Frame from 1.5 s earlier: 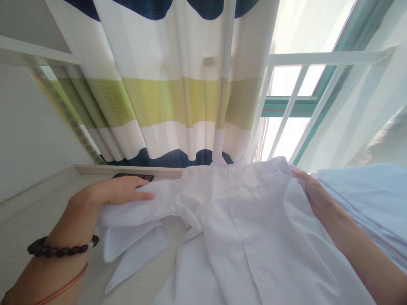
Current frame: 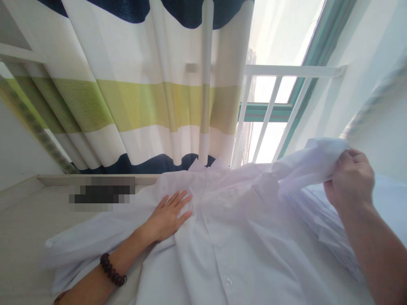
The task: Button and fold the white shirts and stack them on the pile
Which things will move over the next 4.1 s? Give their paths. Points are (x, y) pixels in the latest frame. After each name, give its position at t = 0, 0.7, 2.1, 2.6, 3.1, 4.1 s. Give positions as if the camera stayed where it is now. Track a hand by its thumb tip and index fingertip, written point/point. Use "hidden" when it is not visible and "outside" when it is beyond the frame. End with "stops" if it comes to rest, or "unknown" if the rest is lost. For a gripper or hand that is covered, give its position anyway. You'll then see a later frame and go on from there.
white button-up shirt: (216, 241) (213, 245) (206, 254) (217, 254) (212, 257) (213, 253)
left hand: (191, 213)/(192, 198) (202, 220)/(205, 199) (194, 223)/(196, 223) (180, 211)/(186, 217) (182, 211)/(178, 218) (219, 214)/(225, 210)
right hand: (327, 148)/(330, 147) (256, 188)/(259, 172) (249, 233)/(244, 210) (271, 239)/(263, 210) (289, 225)/(280, 213) (272, 206)/(266, 202)

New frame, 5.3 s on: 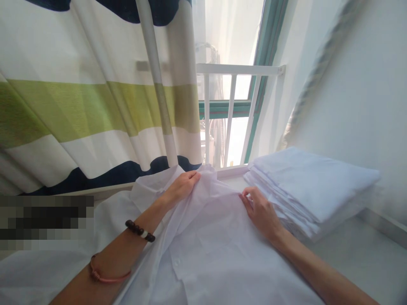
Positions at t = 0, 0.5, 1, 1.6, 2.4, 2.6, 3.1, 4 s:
white button-up shirt: (191, 250) (190, 256) (190, 256) (192, 249) (197, 242) (198, 241) (195, 252) (194, 230)
left hand: (203, 172)/(205, 183) (197, 198)/(199, 190) (202, 183)/(197, 193) (217, 172)/(216, 170) (215, 165)/(213, 161) (213, 166)/(206, 160) (200, 184)/(206, 178) (206, 164)/(205, 161)
right hand: (243, 196)/(243, 198) (245, 203)/(236, 199) (244, 204)/(237, 196) (254, 210)/(243, 204) (255, 210)/(240, 191) (255, 209)/(244, 187) (250, 219)/(238, 203) (242, 202)/(232, 188)

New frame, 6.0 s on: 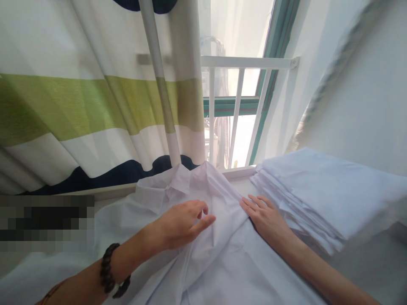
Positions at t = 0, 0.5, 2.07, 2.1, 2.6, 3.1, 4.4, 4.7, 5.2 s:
white button-up shirt: (198, 252) (191, 266) (188, 263) (189, 262) (190, 262) (181, 266) (185, 255) (182, 260) (186, 276)
left hand: (213, 218)/(209, 218) (200, 258)/(208, 216) (137, 272)/(157, 241) (141, 273)/(159, 241) (157, 251)/(165, 225) (140, 233)/(140, 245) (177, 189)/(183, 179) (176, 197)/(178, 196) (173, 206)/(174, 201)
right hand: (253, 210)/(240, 204) (260, 210)/(254, 216) (208, 189)/(208, 174) (207, 194)/(208, 174) (216, 215)/(211, 191) (210, 234)/(205, 201) (217, 225)/(212, 204) (179, 236)/(172, 218) (196, 246)/(194, 242)

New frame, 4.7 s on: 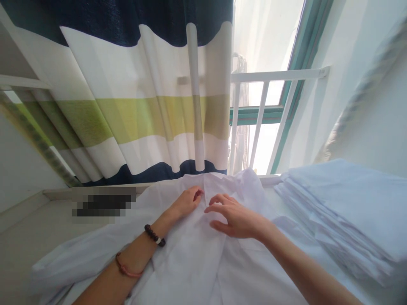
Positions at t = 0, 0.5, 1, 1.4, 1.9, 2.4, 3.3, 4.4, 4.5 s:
white button-up shirt: (211, 250) (216, 264) (212, 266) (217, 263) (213, 250) (214, 246) (213, 243) (211, 259) (213, 260)
left hand: (204, 194)/(205, 194) (201, 202)/(201, 199) (199, 205)/(200, 201) (205, 196)/(204, 194) (206, 188)/(204, 185) (207, 185)/(205, 184) (206, 182)/(201, 179) (209, 200)/(209, 199) (212, 210)/(211, 208)
right hand: (211, 227)/(203, 212) (229, 235)/(225, 232) (241, 208)/(245, 220) (245, 211)/(245, 216) (203, 230)/(211, 234) (210, 227)/(215, 238) (208, 238)/(212, 243) (216, 254)/(220, 260) (215, 274)/(224, 275)

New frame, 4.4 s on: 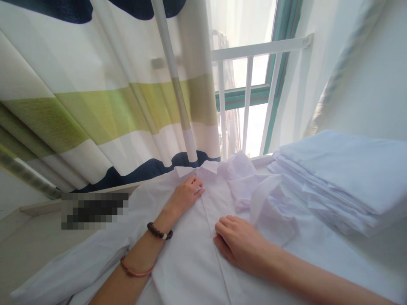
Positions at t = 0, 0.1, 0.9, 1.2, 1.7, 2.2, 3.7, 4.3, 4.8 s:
white button-up shirt: (214, 244) (215, 245) (223, 259) (222, 258) (219, 247) (216, 235) (225, 251) (228, 254) (227, 255)
left hand: (204, 189)/(205, 188) (209, 198)/(208, 196) (210, 239)/(219, 245) (213, 242)/(219, 246) (179, 174)/(181, 159) unknown
right hand: (218, 239)/(222, 244) (218, 258)/(227, 257) (237, 292)/(248, 298) (236, 293)/outside (237, 167)/(237, 161) (236, 157)/(235, 155) (220, 219)/(219, 199) (227, 249)/(241, 252) (229, 234)/(239, 240)

